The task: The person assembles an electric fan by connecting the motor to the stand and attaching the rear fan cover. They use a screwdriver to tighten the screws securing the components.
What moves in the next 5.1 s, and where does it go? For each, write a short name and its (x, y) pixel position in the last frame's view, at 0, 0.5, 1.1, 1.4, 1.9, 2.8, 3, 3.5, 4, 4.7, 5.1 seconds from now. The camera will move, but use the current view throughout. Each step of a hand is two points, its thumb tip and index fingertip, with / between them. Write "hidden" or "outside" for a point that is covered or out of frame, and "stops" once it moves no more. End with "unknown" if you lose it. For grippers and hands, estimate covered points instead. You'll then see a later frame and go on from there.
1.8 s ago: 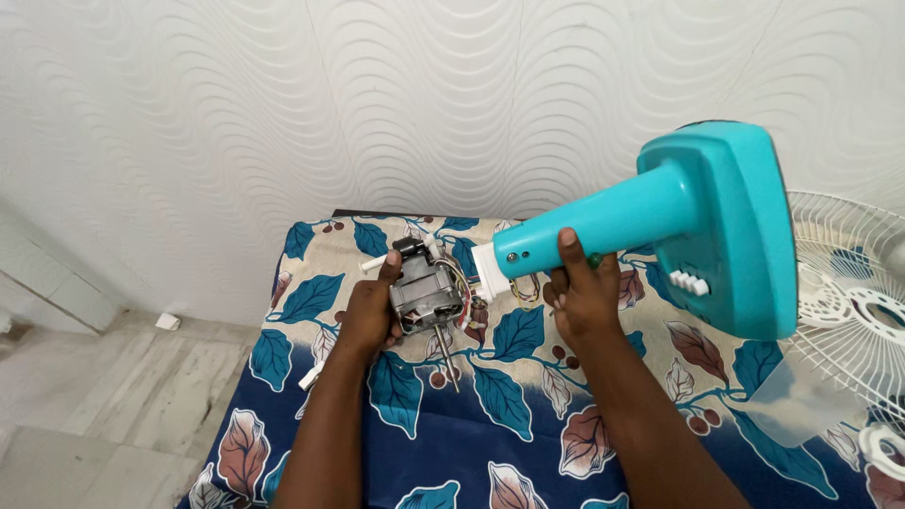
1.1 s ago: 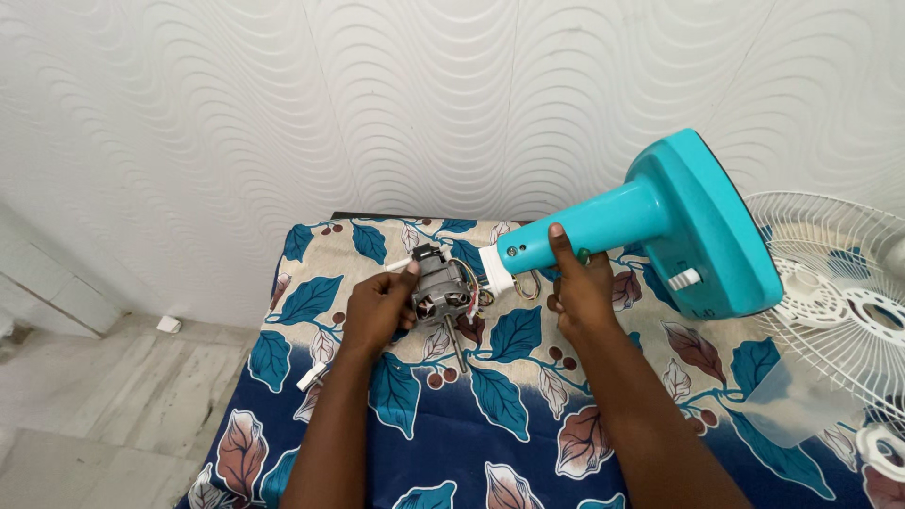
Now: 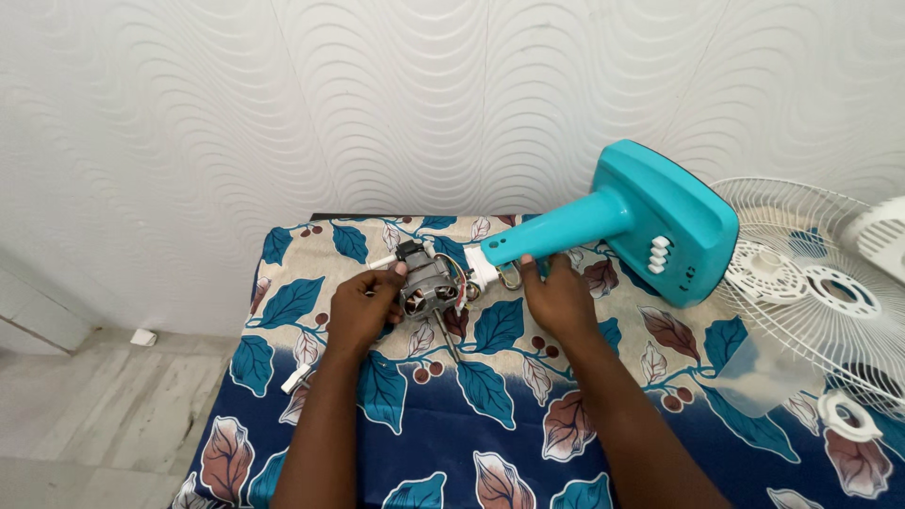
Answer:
round white slotted motor cover: (762, 271) (762, 271) (762, 271) (737, 264) (814, 222) (495, 284) (495, 291) (519, 298) (460, 321) (437, 308) (433, 298)
green screwdriver: (550, 281) (544, 311) (567, 324) stops
left hand: (403, 269)/(403, 285) (403, 268)/(404, 285) (396, 264)/(403, 284) (397, 264)/(404, 285) (402, 269)/(404, 277) (413, 284)/(397, 265) (419, 298)/(400, 262) (422, 302)/(401, 266) (420, 286)/(406, 283) (407, 296)/(405, 283) (406, 290)/(396, 267)
right hand: (527, 261)/(549, 263) (549, 287)/(566, 279) (771, 235)/(778, 239) (723, 269)/(736, 258) (769, 229)/(818, 212) (500, 297)/(503, 281) (498, 289)/(509, 265) (527, 294)/(525, 273) (471, 337)/(482, 313) (444, 329)/(450, 293) (447, 311)/(443, 277)

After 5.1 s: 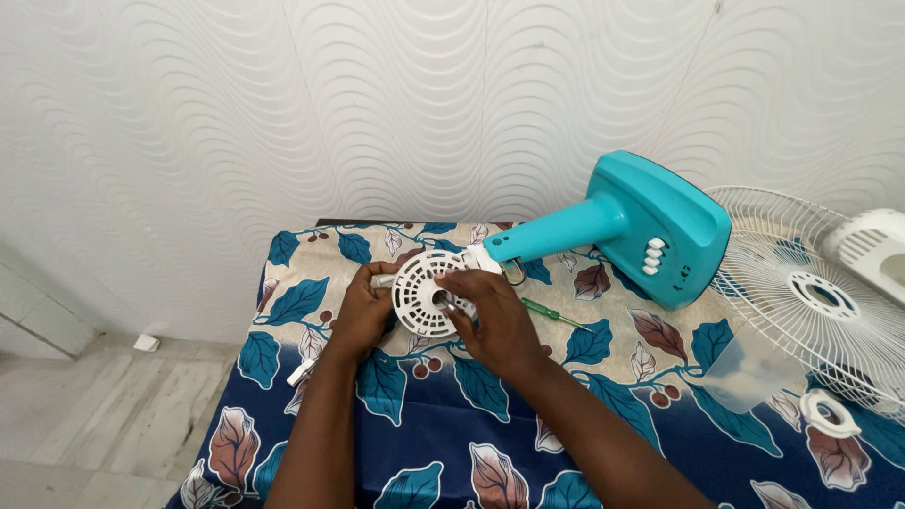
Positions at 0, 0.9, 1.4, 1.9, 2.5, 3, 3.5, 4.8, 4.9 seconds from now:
left hand: (407, 292)/(398, 270) (398, 284)/(407, 282) (396, 283)/(402, 280) (397, 287)/(401, 277) (399, 287)/(404, 283) (392, 277)/(404, 283) (400, 286)/(403, 280) (405, 300)/(403, 280) (405, 301)/(403, 281)
right hand: (447, 310)/(443, 277) (431, 320)/(449, 276) (439, 313)/(477, 270) (443, 304)/(477, 259) (451, 305)/(476, 255) (488, 297)/(490, 245) (485, 296)/(475, 255) (471, 303)/(471, 264) (472, 304)/(472, 267)

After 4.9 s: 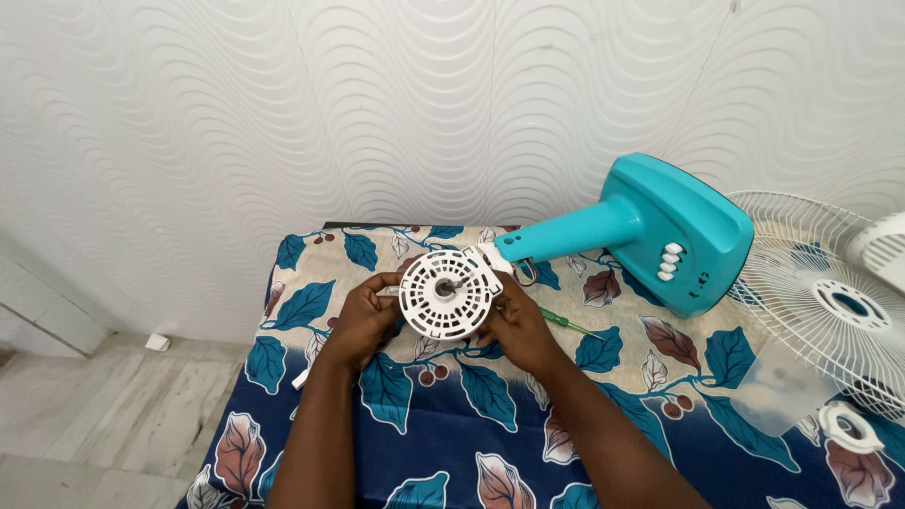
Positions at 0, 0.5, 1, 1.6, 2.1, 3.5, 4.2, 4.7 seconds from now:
round white slotted motor cover: (445, 294) (448, 292) (450, 291) (449, 289) (449, 288) (447, 299) (446, 300) (448, 314)
left hand: (412, 303)/(410, 282) (412, 301)/(410, 282) (400, 297)/(408, 283) (403, 285)/(410, 286) (399, 280)/(410, 287) (358, 343)/(360, 341) (360, 356)/(363, 359) (395, 296)/(406, 298)
right hand: (480, 307)/(480, 269) (498, 294)/(481, 267) (475, 298)/(479, 277) (474, 298)/(502, 270) (469, 296)/(496, 256) (466, 303)/(494, 261) stops

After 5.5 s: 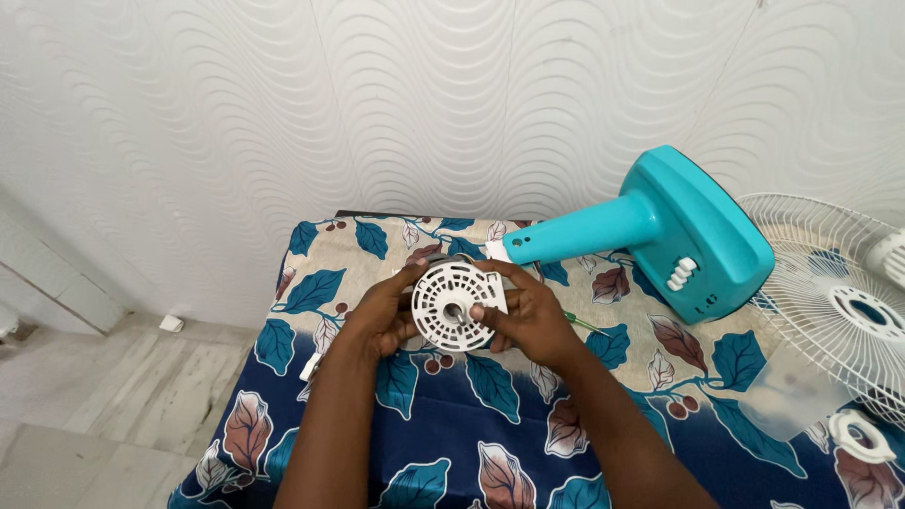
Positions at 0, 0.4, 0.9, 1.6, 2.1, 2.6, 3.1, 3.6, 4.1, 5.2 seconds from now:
teal fan stand: (659, 228) (659, 228) (659, 228) (681, 216) (696, 229) (692, 220) (695, 206) (648, 205) stops
grey metal fan motor: (443, 279) (446, 278) (448, 274) (454, 270) (454, 273) (457, 268) (464, 251) (462, 268) (468, 279) (470, 291)
round white slotted motor cover: (455, 307) (501, 367) (512, 357) stops
left hand: (420, 262)/(436, 274) (426, 255)/(434, 265) (424, 252)/(436, 268) (442, 266)/(439, 248) (449, 269)/(443, 246) (459, 290)/(436, 226) (478, 296)/(453, 204) (477, 313)/(443, 233) (479, 330)/(451, 258) (471, 340)/(462, 279)
right hand: (472, 314)/(478, 268) (511, 344)/(484, 319) (521, 266)/(515, 295) (525, 254)/(528, 252) (541, 252)/(529, 241) (546, 247)/(523, 236) (538, 238)/(522, 242) (504, 271)/(497, 245) (502, 282)/(500, 251) (506, 271)/(496, 257)

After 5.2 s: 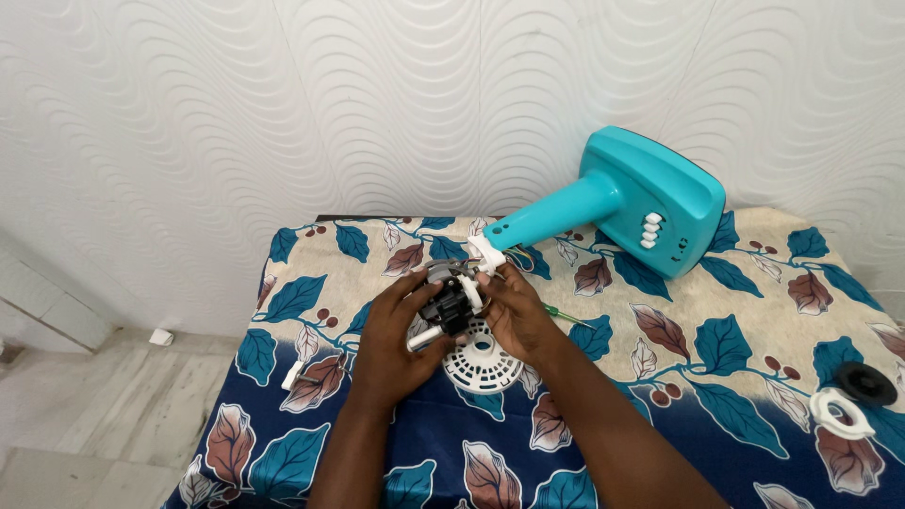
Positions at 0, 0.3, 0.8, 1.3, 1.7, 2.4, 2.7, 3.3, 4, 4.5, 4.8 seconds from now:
left hand: (452, 345)/(438, 285) (454, 345)/(438, 286) (457, 347)/(438, 287) (458, 337)/(425, 275) (455, 337)/(424, 276) (331, 330)/(333, 321) (329, 351)/(334, 338) (356, 339)/(350, 330) (436, 312)/(432, 304) (443, 311)/(431, 301) (449, 327)/(438, 305)

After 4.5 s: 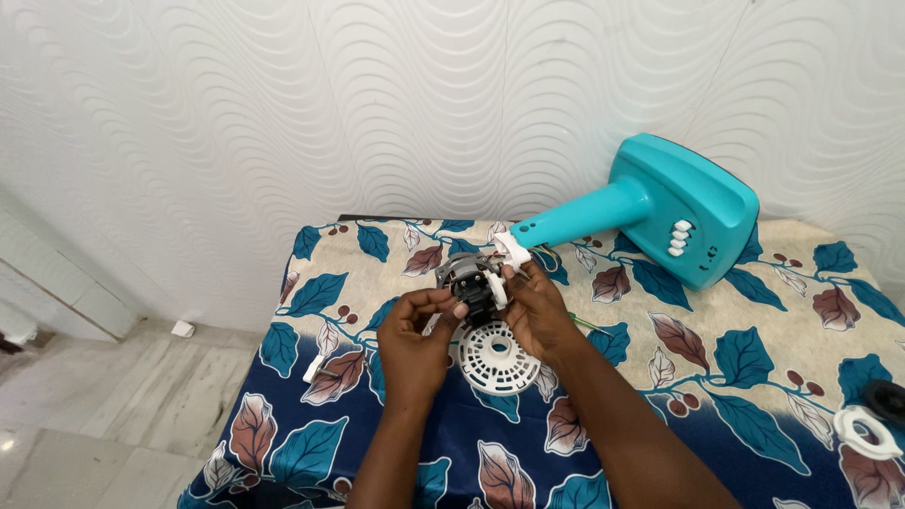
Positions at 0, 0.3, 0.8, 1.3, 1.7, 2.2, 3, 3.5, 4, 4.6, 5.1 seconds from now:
green screwdriver: (578, 320) (578, 320) (578, 320) (578, 320) (578, 320) (578, 320) (578, 320) (578, 320) (547, 306) (511, 290) (465, 333)
left hand: (462, 306)/(451, 297) (468, 322)/(459, 300) (493, 328)/(472, 301) (454, 306)/(448, 293) (464, 325)/(457, 311) (462, 329)/(458, 319) (461, 338)/(453, 327) (456, 340)/(451, 320) (453, 340)/(449, 323) (445, 331)/(440, 311) (449, 345)/(444, 329)
right hand: (508, 269)/(502, 256) (509, 266)/(503, 252) (512, 263)/(504, 251) (502, 275)/(498, 255) (503, 270)/(501, 253) (506, 268)/(500, 255) (503, 271)/(499, 259) (514, 263)/(504, 265) (552, 282)/(551, 275) (518, 300)/(531, 279) (488, 318)/(492, 311)

